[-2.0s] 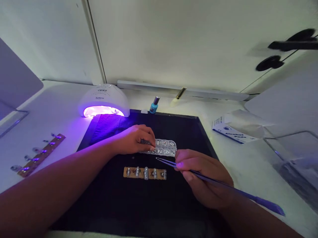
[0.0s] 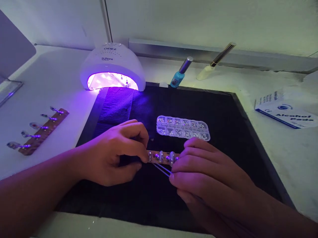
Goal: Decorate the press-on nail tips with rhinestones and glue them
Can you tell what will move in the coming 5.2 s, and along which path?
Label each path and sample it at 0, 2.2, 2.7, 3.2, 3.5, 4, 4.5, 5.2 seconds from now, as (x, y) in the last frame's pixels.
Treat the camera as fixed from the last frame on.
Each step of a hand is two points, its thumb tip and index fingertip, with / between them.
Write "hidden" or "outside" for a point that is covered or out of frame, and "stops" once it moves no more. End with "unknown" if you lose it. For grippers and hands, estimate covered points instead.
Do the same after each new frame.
long metal tweezers: (168, 173) hidden (284, 160) (286, 160) (306, 196) (239, 139) (230, 146) (230, 146)
left hand: (138, 159)/(146, 165) (138, 158)/(151, 162) (139, 144)/(136, 150) (142, 132)/(143, 131) (137, 129)/(138, 119) (134, 133)/(137, 128) (136, 132)/(140, 129) (140, 133)/(144, 133)

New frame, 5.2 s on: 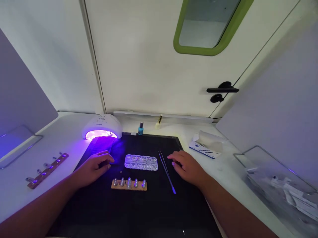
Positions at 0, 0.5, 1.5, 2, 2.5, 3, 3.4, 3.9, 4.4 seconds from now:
turquoise nail glue bottle: (141, 131) (141, 131) (122, 144) (115, 153) (117, 154) (117, 157) stops
silver bottle cap with brush: (141, 125) (141, 125) (122, 137) (114, 147) (119, 149) (118, 149) (120, 146) (121, 144) (124, 145)
left hand: (110, 163)/(114, 164) (131, 142)/(130, 138) (122, 146)/(119, 143) (120, 155)/(117, 154) (121, 163)/(121, 154) (120, 165)/(120, 156) stops
right hand: (166, 165)/(164, 156) (174, 163)/(171, 153) (173, 168)/(166, 166) (142, 160)/(136, 156) (116, 156)/(115, 144) (117, 149)/(118, 149) (118, 146)/(120, 147) (119, 143)/(122, 144) (124, 142)/(127, 143)

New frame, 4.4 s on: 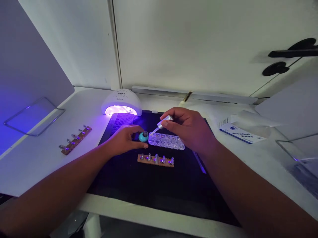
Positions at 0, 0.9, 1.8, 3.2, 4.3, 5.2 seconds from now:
silver bottle cap with brush: (163, 124) (171, 152) (167, 149) (164, 149) (166, 146) (166, 145)
right hand: (159, 121)/(161, 122) (166, 153)/(167, 153) (163, 151)/(166, 152) (160, 151)/(163, 152) (162, 146)/(166, 149) (162, 144)/(167, 148)

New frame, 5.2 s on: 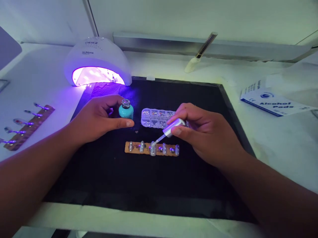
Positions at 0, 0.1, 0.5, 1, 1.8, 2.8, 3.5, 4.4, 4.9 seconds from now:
silver bottle cap with brush: (172, 129) (173, 127) (174, 134) (176, 130) (173, 140) (170, 139) (168, 139) (172, 137) (174, 134)
right hand: (163, 126)/(170, 129) (164, 123)/(170, 127) (166, 129)/(170, 131) (169, 128)/(172, 130) (168, 143)/(169, 140) (159, 140)/(164, 140) (157, 142)/(164, 137) (161, 139)/(167, 136) (163, 135)/(170, 135)

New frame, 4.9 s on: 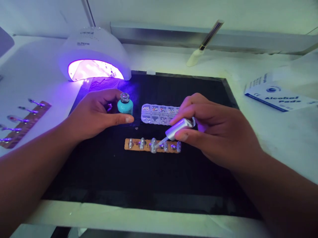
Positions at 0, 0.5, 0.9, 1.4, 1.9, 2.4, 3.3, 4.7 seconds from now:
silver bottle cap with brush: (177, 130) (175, 132) (173, 137) (177, 128) (176, 126) (175, 127) (175, 126) (173, 128)
right hand: (165, 131)/(172, 131) (163, 133)/(170, 133) (165, 142)/(170, 136) (167, 128)/(171, 126) (167, 126)/(170, 125) (167, 127)/(170, 126) (165, 124)/(170, 126) (163, 126)/(170, 127)

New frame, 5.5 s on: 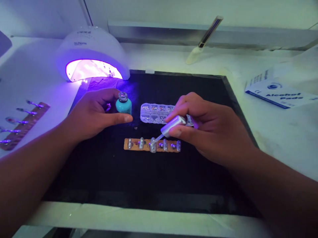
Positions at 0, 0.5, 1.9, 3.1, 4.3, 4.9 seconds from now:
turquoise nail glue bottle: (124, 104) (124, 106) (153, 114) (148, 115) stops
silver bottle cap with brush: (171, 127) (181, 118) hidden (166, 104) (192, 91) (197, 84)
left hand: (131, 116)/(127, 109) (131, 118)/(127, 109) (160, 126)/(160, 113) (156, 127)/(155, 116) stops
right hand: (159, 126)/(170, 127) (172, 115)/(177, 118) unknown

